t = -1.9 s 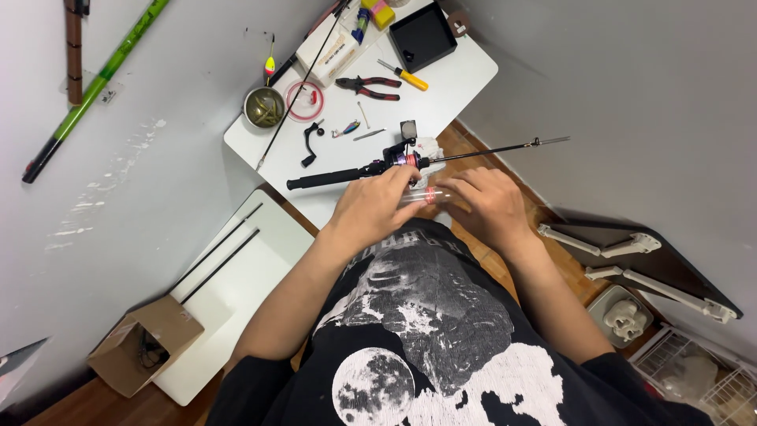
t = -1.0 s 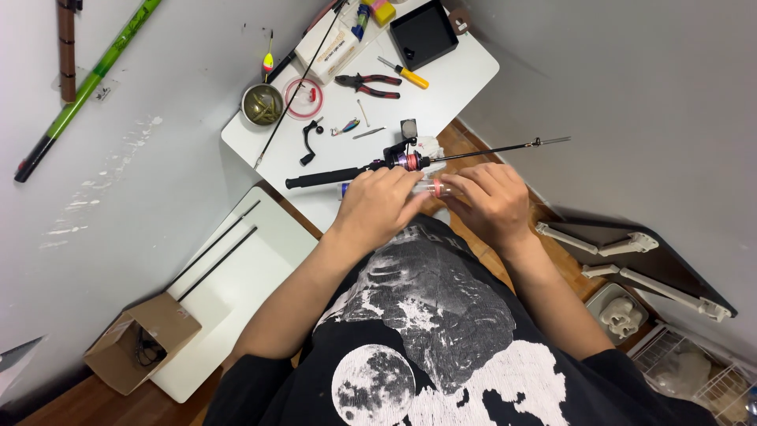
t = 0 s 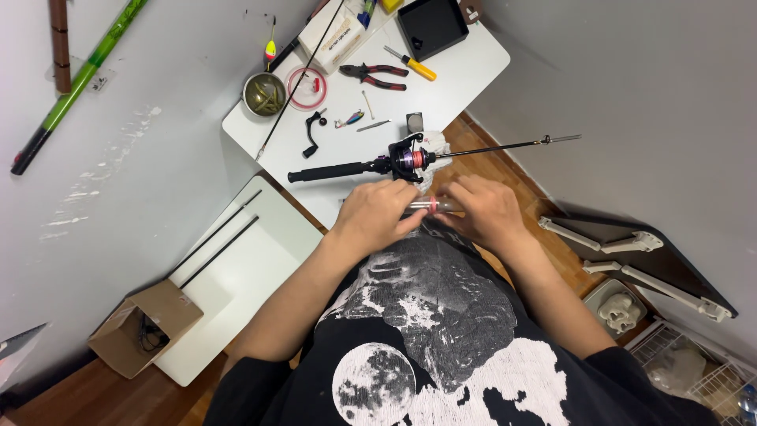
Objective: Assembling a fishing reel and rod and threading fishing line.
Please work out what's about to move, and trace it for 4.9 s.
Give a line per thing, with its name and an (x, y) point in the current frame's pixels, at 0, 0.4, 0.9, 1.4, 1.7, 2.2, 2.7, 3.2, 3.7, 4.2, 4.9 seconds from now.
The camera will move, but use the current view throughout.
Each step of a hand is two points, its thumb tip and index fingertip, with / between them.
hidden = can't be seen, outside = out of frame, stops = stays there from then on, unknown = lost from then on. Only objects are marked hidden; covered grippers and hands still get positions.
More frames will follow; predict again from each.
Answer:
left hand: (423, 213)/(413, 201) (427, 217)/(411, 208) (435, 221)/(424, 188) (432, 214)/(420, 199) (419, 211)/(420, 192) (424, 219)/(416, 186) (425, 215)/(415, 189) (426, 217)/(419, 192) (415, 215)/(419, 195) (412, 211)/(417, 193) (422, 211)/(417, 187)
right hand: (436, 213)/(447, 194) (439, 218)/(451, 205) (443, 215)/(459, 198) (441, 214)/(456, 197) (437, 220)/(443, 185) (441, 214)/(442, 195) (442, 212)/(443, 190) (435, 212)/(436, 188) (451, 188)/(433, 177) (441, 186)/(443, 184) (462, 167)/(454, 160)

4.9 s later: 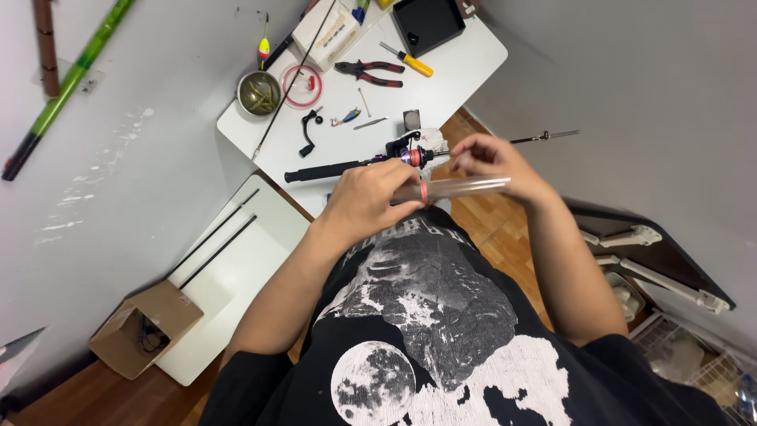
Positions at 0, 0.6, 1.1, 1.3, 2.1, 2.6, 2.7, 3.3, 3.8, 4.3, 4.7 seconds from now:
clear plastic tube with blue end: (414, 193) (407, 166) (408, 163) (412, 162) (410, 165) (409, 183) (410, 188) (410, 191) (412, 194) (415, 202) (412, 211)
pink fishing line: (423, 192) (412, 163) (413, 162) (418, 160) (415, 164) (420, 184) (423, 189) (418, 188) (420, 192) (421, 203) (417, 210)
left hand: (419, 207)/(414, 182) (412, 182)/(409, 155) (413, 181)/(408, 152) (423, 179)/(411, 152) (418, 183)/(412, 152) (409, 185)/(417, 176) (413, 186)/(420, 183) (419, 194)/(395, 163) (421, 190)/(397, 193) (422, 209)/(406, 192) (418, 220)/(393, 214)
right hand: (460, 161)/(452, 154) (440, 190)/(434, 199) (433, 198)/(424, 184) (417, 187)/(408, 185) (429, 201)/(427, 208) (481, 165)/(467, 147) (450, 195)/(439, 186) (443, 202)/(441, 178) (437, 211)/(438, 184) (427, 219)/(426, 199) (429, 228)/(424, 204)

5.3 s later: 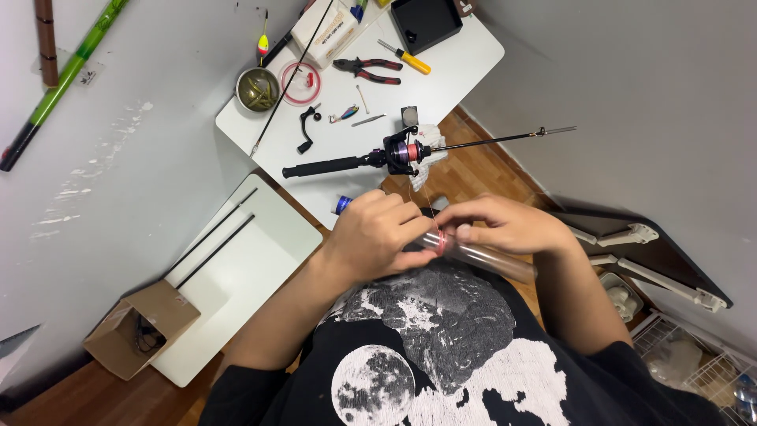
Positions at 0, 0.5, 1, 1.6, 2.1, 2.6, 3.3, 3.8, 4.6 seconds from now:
clear plastic tube with blue end: (433, 239) (420, 181) (415, 170) (407, 154) (412, 156) (402, 150) (366, 173) (387, 183) (387, 172)
pink fishing line: (441, 243) (425, 180) (417, 168) (407, 153) (416, 155) (406, 148) (382, 175) (398, 182) (392, 171)
left hand: (429, 258)/(424, 229) (428, 200)/(406, 173) (424, 189)/(403, 164) (413, 175)/(392, 148) (422, 176)/(407, 155) (412, 167)/(391, 146) (373, 192)/(361, 163) (394, 203)/(382, 178) (394, 188)/(375, 175)
right hand: (455, 236)/(434, 227) (443, 208)/(438, 223) (435, 201)/(426, 214) (442, 203)/(439, 211) (413, 197)/(412, 158) (454, 188)/(446, 177) (564, 134)/(577, 126) (472, 159)/(474, 122) (461, 172)/(451, 167)

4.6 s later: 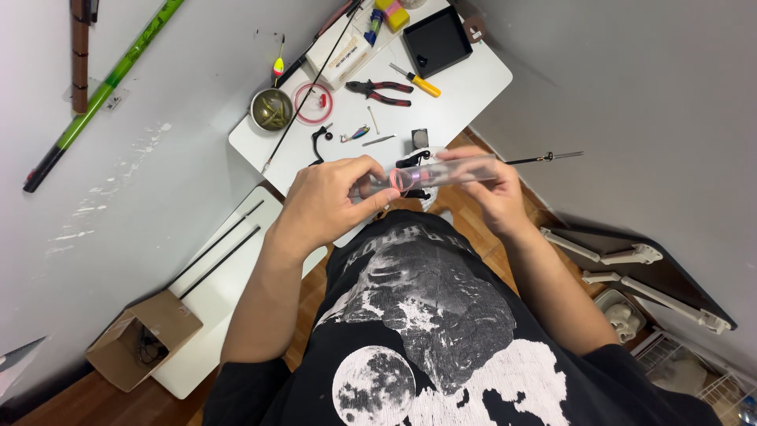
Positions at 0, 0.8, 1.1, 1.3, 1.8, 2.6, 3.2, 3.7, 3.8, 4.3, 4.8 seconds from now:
clear plastic tube with blue end: (393, 181) (387, 187) (403, 201) (409, 204) (400, 206) (401, 174) (402, 181) (402, 178) (403, 174) (410, 193) (404, 213)
pink fishing line: (397, 180) (398, 186) (420, 198) (435, 206) (438, 211) (422, 169) (429, 176) (419, 175) (416, 172) (423, 190) (427, 212)
left hand: (399, 195)/(381, 183) (397, 201)/(374, 190) (419, 222)/(396, 193) (417, 229)/(400, 203) (413, 228)/(393, 204) (402, 194)/(387, 167) (392, 188)/(385, 180) (381, 186)/(384, 180) (377, 184)/(384, 178) (381, 198)/(392, 193) (383, 219)/(388, 209)
right hand: (464, 182)/(455, 178) (537, 143)/(539, 125) (436, 215)/(433, 171) (425, 221)/(419, 191) (461, 234)/(446, 208) (476, 190)/(459, 193) (486, 165)/(467, 139) (442, 204)/(430, 213) (443, 196)/(430, 211) (432, 162)/(428, 162) (440, 170)/(433, 165)

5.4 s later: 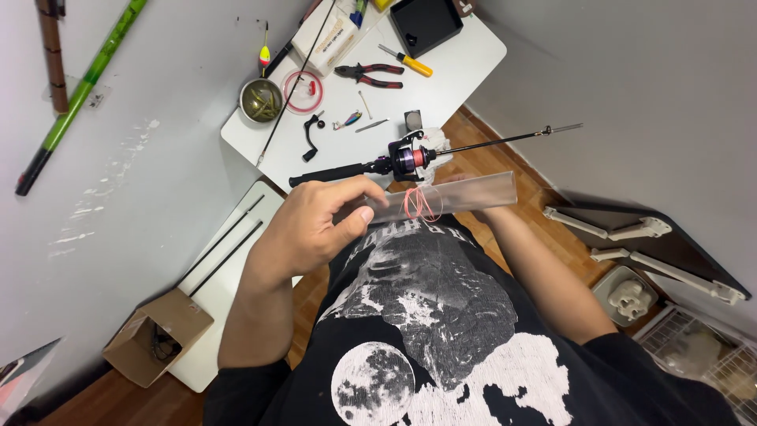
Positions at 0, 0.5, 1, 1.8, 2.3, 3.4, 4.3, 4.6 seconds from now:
right hand: (440, 193)/(434, 186) (460, 103)/(454, 94) (473, 169)/(469, 169) (430, 180)/(425, 160) (426, 173)/(420, 167) (427, 177)/(427, 177) (424, 140)/(426, 146) (435, 175)/(433, 178)

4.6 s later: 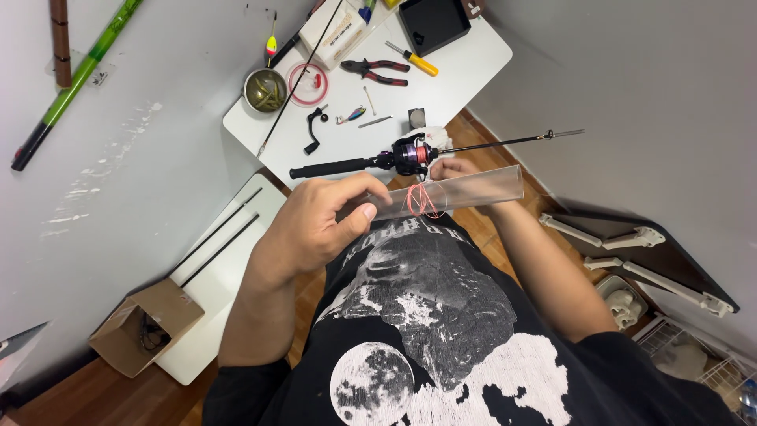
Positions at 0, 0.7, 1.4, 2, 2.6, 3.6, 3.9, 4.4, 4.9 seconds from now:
clear plastic tube with blue end: (399, 201) (400, 207) (399, 207) (399, 210) (398, 209) (395, 210) (408, 147) (393, 132) (414, 128)
pink fishing line: (421, 199) (423, 201) (424, 201) (424, 203) (424, 203) (421, 206) (424, 139) (413, 118) (432, 117)
left hand: (372, 211)/(378, 201) (374, 216)/(382, 207) (373, 216)/(381, 205) (374, 220)/(382, 208) (373, 218)/(380, 206) (372, 219)/(378, 207) (417, 172)/(395, 159) (398, 150)/(384, 142) (415, 157)/(404, 147)
right hand: (435, 175)/(433, 178) (424, 138)/(430, 144) (428, 182)/(428, 186) (419, 138)/(425, 138) (436, 181)/(439, 185) (431, 170)/(429, 174) (423, 171)/(422, 180) stops

